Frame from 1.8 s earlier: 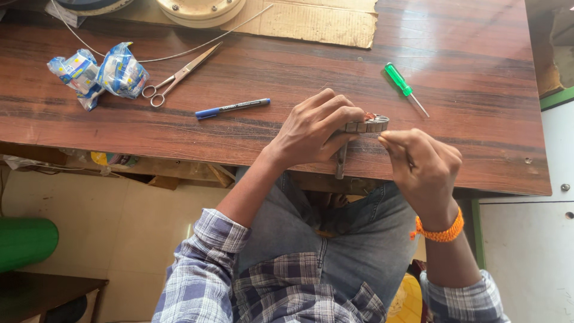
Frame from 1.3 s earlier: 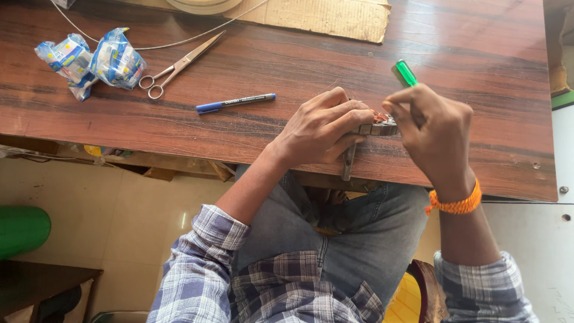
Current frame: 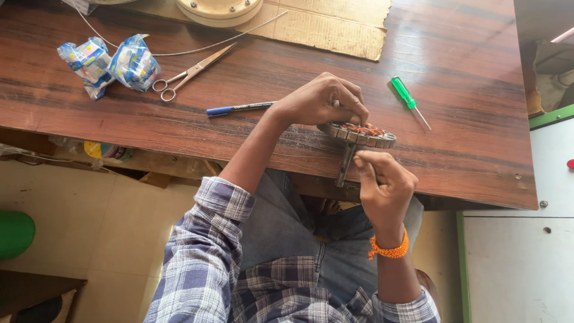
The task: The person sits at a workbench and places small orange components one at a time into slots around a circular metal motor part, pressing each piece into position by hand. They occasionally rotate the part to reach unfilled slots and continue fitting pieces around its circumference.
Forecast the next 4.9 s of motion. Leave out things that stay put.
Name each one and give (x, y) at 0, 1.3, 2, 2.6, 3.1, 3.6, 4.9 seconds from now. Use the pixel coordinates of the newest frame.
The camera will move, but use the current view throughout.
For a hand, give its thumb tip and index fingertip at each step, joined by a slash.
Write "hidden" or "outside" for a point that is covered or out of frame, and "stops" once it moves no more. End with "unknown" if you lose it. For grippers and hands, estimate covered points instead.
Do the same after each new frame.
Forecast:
round metal motor stator with shaft and copper windings: (356, 135) (356, 112) (357, 113) (358, 121) (359, 122) (362, 123) (359, 119)
left hand: (356, 123)/(366, 120) (348, 126)/(369, 100) (352, 125)/(362, 101) (354, 135)/(368, 109) (357, 133)/(367, 109) (361, 135)/(372, 115) (385, 105)/(360, 111)
right hand: (357, 158)/(357, 154) (353, 152)/(355, 144) (355, 160)/(352, 144) (383, 156)/(380, 151) (392, 112)/(390, 109) (368, 95)/(380, 92) (367, 158)/(362, 149)

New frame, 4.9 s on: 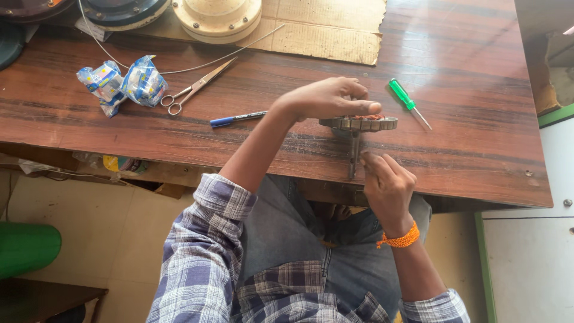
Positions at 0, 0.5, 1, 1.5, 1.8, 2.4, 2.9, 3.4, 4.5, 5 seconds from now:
left hand: (382, 108)/(359, 115) (362, 141)/(368, 114) (361, 138)/(367, 115) (371, 109)/(362, 74) (368, 104)/(374, 97) (355, 114)/(363, 112) (389, 110)/(369, 115) (365, 141)/(371, 116) (358, 138)/(370, 115) (361, 110)/(353, 74)
right hand: (368, 161)/(363, 152) (395, 166)/(394, 160) (390, 104)/(394, 105) (364, 83)/(373, 80) (371, 82)/(380, 82) (367, 130)/(370, 125) (367, 164)/(364, 158) (392, 172)/(390, 166) (401, 107)/(401, 106) (369, 91)/(376, 90)

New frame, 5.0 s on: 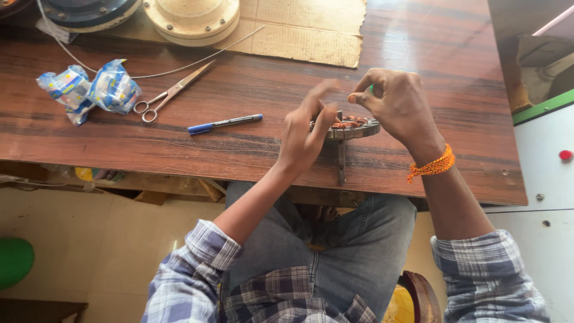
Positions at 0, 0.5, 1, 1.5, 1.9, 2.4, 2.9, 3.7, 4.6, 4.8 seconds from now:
left hand: (345, 114)/(336, 78) (339, 120)/(347, 115) (343, 121)/(351, 117) (355, 147)/(358, 121) (345, 145)/(351, 121) (344, 147)/(347, 124) (347, 149)/(352, 123) (338, 125)/(350, 117) (355, 153)/(356, 123) (349, 149)/(352, 127)
right hand: (352, 95)/(359, 93) (359, 118)/(361, 115) (352, 137)/(355, 131) (352, 164)/(348, 161) (399, 153)/(403, 151) (381, 120)/(385, 122) (349, 84)/(352, 82) (352, 126)/(355, 120) (366, 177)/(366, 175) (386, 170)/(387, 169)

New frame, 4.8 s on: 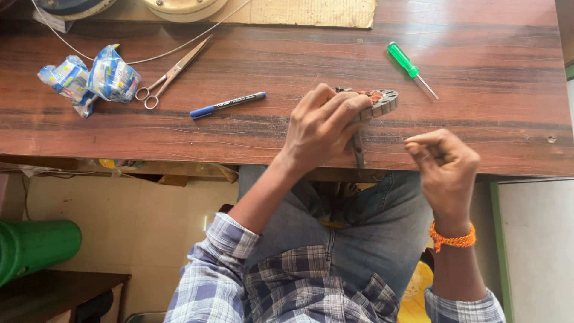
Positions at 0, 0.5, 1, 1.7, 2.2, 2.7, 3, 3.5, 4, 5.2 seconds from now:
left hand: (364, 121)/(367, 96) (356, 122)/(360, 94) (356, 120)/(358, 93) (358, 119)/(362, 94) (364, 80)/(353, 49) (350, 98)/(361, 89) (357, 94)/(364, 90) (371, 112)/(366, 79) (353, 121)/(361, 97) (345, 97)/(356, 93)
right hand: (408, 142)/(408, 141) (381, 90)/(386, 91) (393, 104)/(397, 102) (389, 72)/(391, 72) (359, 53)/(366, 46) (359, 107)/(363, 99) (358, 122)/(364, 119) (359, 144)/(353, 141) (414, 130)/(424, 132) (363, 111)/(369, 104)

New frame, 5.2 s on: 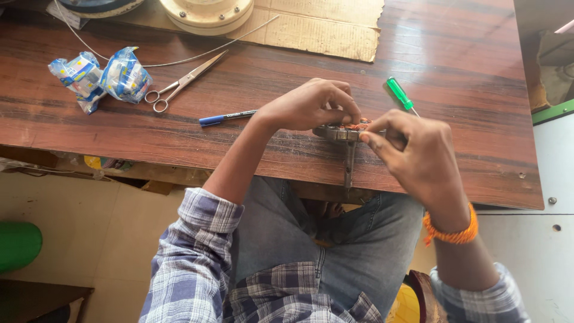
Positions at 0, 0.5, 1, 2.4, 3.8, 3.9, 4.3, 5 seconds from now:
left hand: (347, 122)/(357, 119) (382, 110)/(355, 112) (357, 147)/(368, 123) (373, 121)/(353, 68) (378, 123)/(370, 100) (368, 157)/(370, 118) (355, 146)/(361, 122) (356, 145)/(360, 123)
right hand: (365, 135)/(371, 130) (356, 163)/(353, 157) (386, 165)/(387, 164) (373, 89)/(380, 88) (356, 172)/(351, 165) (361, 171)/(359, 165) (388, 146)/(396, 147) (386, 118)/(399, 123)

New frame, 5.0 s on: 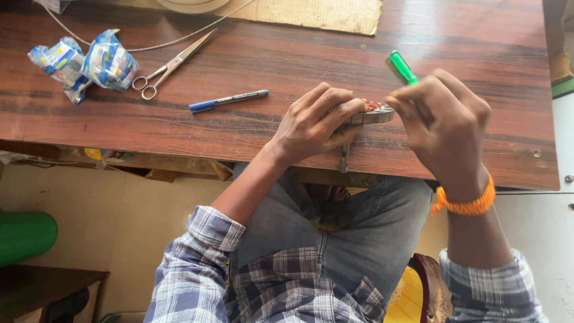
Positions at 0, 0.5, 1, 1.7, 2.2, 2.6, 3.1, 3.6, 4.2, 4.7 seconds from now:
left hand: (357, 126)/(361, 102) (372, 86)/(369, 74) (346, 103)/(358, 98) (359, 128)/(371, 100) (356, 128)/(365, 100) (367, 98)/(360, 71) (345, 101)/(360, 97) (360, 135)/(371, 98) (354, 126)/(363, 99) (354, 125)/(362, 99)
right hand: (389, 95)/(402, 100) (358, 68)/(370, 68) (358, 118)/(361, 111) (398, 144)/(396, 143) (390, 111)/(394, 109) (367, 70)/(368, 69) (367, 116)/(370, 109) (355, 153)/(350, 144) (407, 122)/(413, 126) (399, 108)/(409, 114)

